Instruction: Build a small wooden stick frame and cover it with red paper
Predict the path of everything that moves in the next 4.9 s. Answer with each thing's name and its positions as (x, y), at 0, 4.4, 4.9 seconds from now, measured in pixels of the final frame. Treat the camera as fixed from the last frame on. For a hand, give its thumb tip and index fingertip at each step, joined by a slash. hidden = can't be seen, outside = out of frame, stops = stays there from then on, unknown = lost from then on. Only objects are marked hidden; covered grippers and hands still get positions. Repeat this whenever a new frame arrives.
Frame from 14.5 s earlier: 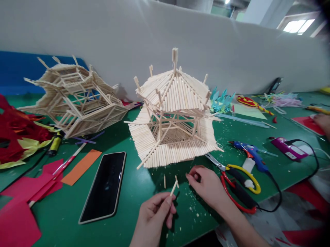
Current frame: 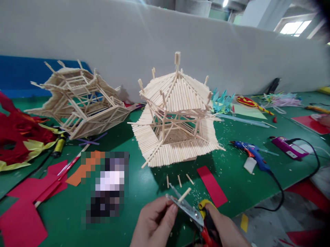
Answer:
scissors with red and yellow handles: (202, 221) (231, 175) (231, 175)

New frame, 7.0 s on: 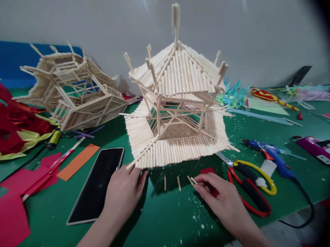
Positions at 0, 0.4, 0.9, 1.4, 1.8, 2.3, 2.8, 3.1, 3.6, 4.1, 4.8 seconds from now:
scissors with red and yellow handles: (243, 180) (243, 180) (243, 180) (243, 180) (243, 180) (243, 180) (243, 180) (243, 180) (243, 180) (241, 177) (233, 221)
thin wooden stick: (194, 181) (196, 174) (194, 177) (184, 178) (183, 176) (171, 180) (170, 178) (173, 179) (161, 184) (189, 216) (185, 197)
left hand: (146, 172)/(142, 175) (165, 186)/(167, 183) (165, 191)/(166, 176) (166, 191)/(166, 175) (166, 190)/(167, 174) (166, 190)/(167, 176) (166, 190)/(166, 175) (165, 188)/(166, 184) (165, 193)/(170, 195) (192, 222)/(199, 237) (186, 199)/(189, 202)
right hand: (198, 186)/(195, 185) (201, 180)/(196, 177) (198, 183)/(195, 182) (192, 182)/(186, 180) (191, 180)/(188, 181) (179, 180)/(175, 181) (178, 178)/(175, 179) (182, 182)/(179, 183) (204, 190)/(200, 182) (247, 173)/(246, 169) outside/(239, 209)

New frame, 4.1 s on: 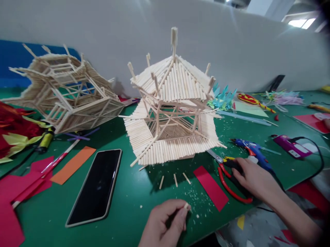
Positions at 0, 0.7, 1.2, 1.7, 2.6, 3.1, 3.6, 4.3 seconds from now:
scissors with red and yellow handles: (230, 172) (224, 209) (213, 211) hidden hidden (230, 198) (236, 175) (238, 179)
thin wooden stick: (186, 206) (182, 190) (172, 190) (171, 190) (171, 196) (186, 199) (180, 193) (176, 184)
left hand: (190, 210)/(195, 222) (184, 191)/(186, 194) (181, 194)/(185, 205) (180, 195)/(185, 209) (183, 200)/(182, 224) (186, 198)/(191, 208) (183, 192)/(187, 193) (175, 186)/(177, 181)
right hand: (235, 168)/(234, 164) (242, 234)/(228, 198) (227, 236)/(214, 199) unknown

